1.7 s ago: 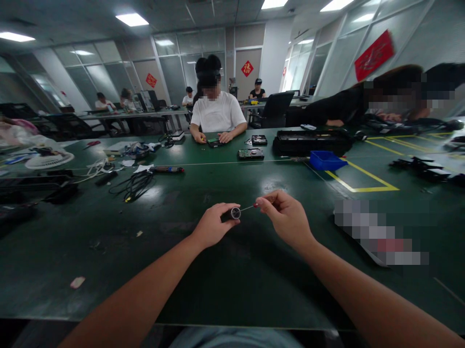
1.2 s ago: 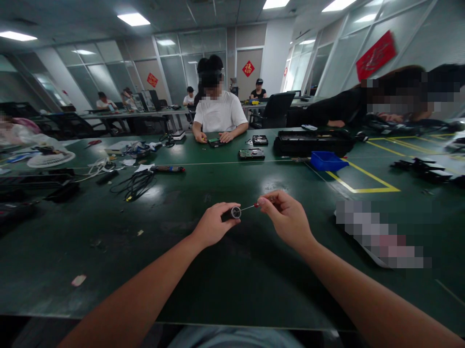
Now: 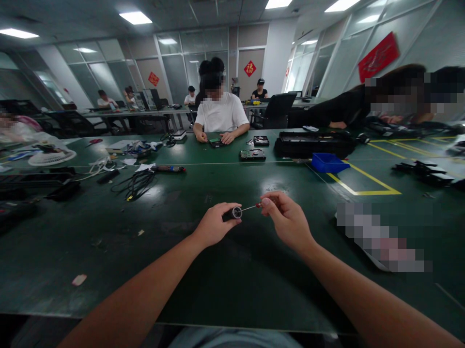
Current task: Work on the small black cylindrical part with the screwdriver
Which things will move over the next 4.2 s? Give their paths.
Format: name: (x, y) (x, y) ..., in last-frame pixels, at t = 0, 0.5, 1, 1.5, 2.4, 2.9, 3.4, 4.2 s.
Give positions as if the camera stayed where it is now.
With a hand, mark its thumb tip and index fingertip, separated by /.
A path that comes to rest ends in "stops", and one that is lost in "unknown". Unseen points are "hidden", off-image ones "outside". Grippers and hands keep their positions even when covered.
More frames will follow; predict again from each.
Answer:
right hand: (263, 199)/(259, 201) (264, 200)/(260, 200) (265, 198)/(259, 205) (269, 189)/(264, 199) (262, 197)/(263, 205) (264, 198)/(258, 203) (264, 199)/(255, 194) (263, 198)/(256, 191)

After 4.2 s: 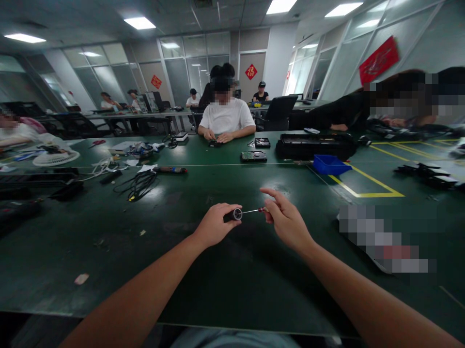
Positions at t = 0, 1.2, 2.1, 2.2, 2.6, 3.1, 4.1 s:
right hand: (265, 199)/(258, 192) (267, 198)/(263, 199) (270, 193)/(265, 198) (268, 194)/(264, 200) (267, 198)/(260, 199) (268, 193)/(265, 199) (268, 194)/(264, 200)

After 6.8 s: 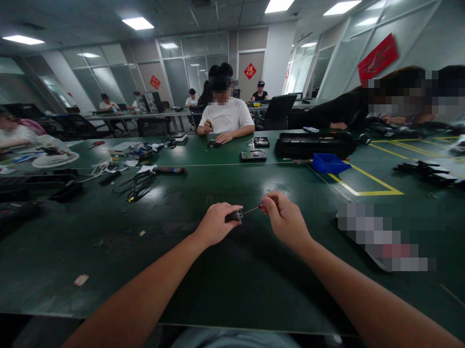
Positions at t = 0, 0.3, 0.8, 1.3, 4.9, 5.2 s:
black cylinder with silver rim: (234, 216) (231, 212) (224, 206) hidden hidden hidden
left hand: (239, 222)/(243, 208) (237, 218)/(239, 205) (238, 204)/(234, 206) (252, 227)/(251, 223) unknown

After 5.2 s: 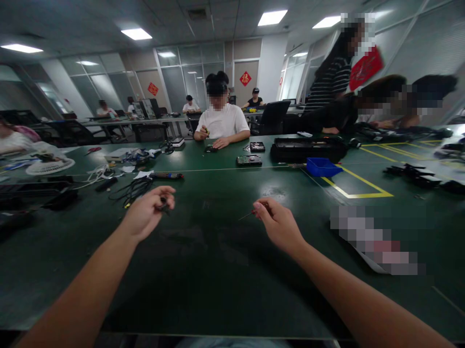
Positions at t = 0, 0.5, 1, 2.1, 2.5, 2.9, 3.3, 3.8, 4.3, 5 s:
black cylinder with silver rim: (164, 205) (235, 226) (230, 218) (230, 218) (231, 219) (231, 218) (232, 219) (233, 222) (234, 223) (233, 220)
left hand: (163, 205)/(172, 193) (233, 236)/(245, 216) (232, 224)/(237, 212) (233, 225)/(238, 211) (234, 225)/(239, 211) (235, 225)/(240, 210) (236, 225)/(240, 210) (236, 228)/(241, 213) (237, 230)/(243, 217) (237, 227)/(241, 212)
right hand: (256, 204)/(252, 209) (254, 208)/(250, 206) (256, 207)/(254, 210) (255, 209)/(254, 209) (260, 204)/(256, 204) (266, 195)/(262, 202) (265, 196)/(261, 201) (260, 205)/(257, 208) (257, 208)/(252, 211) (262, 201)/(258, 205)

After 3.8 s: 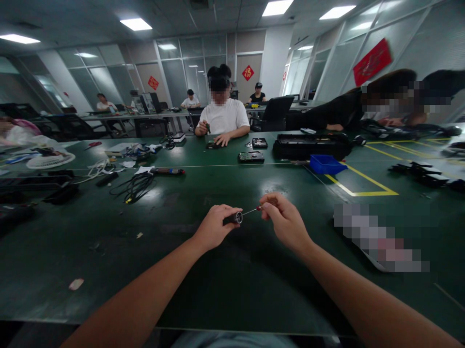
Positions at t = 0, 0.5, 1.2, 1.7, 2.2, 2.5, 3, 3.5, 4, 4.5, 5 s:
right hand: (263, 201)/(259, 205) (259, 204)/(255, 207) (265, 197)/(261, 202) (264, 196)/(261, 201) (260, 202)/(259, 204) (263, 200)/(259, 206) (264, 199)/(256, 204) (263, 197)/(258, 203) (271, 190)/(266, 198) (268, 194)/(262, 200) (261, 200)/(260, 205)

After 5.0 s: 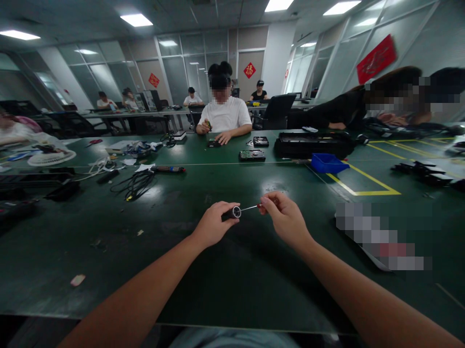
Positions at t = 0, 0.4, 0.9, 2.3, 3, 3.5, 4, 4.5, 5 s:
black cylinder with silver rim: (232, 214) (231, 214) (231, 211) (234, 216) (233, 215) (226, 205) (229, 213) (232, 221) (191, 193)
small dark insert cap: hidden hidden hidden hidden (246, 226) (246, 226) (246, 229) (239, 219) (198, 186)
left hand: (237, 220)/(241, 205) (236, 220)/(241, 205) (236, 218)/(240, 203) (238, 223)/(243, 208) (236, 222)/(241, 208) (231, 211)/(232, 198) (249, 233)/(251, 226) (243, 223)/(242, 224) (195, 184)/(199, 180)

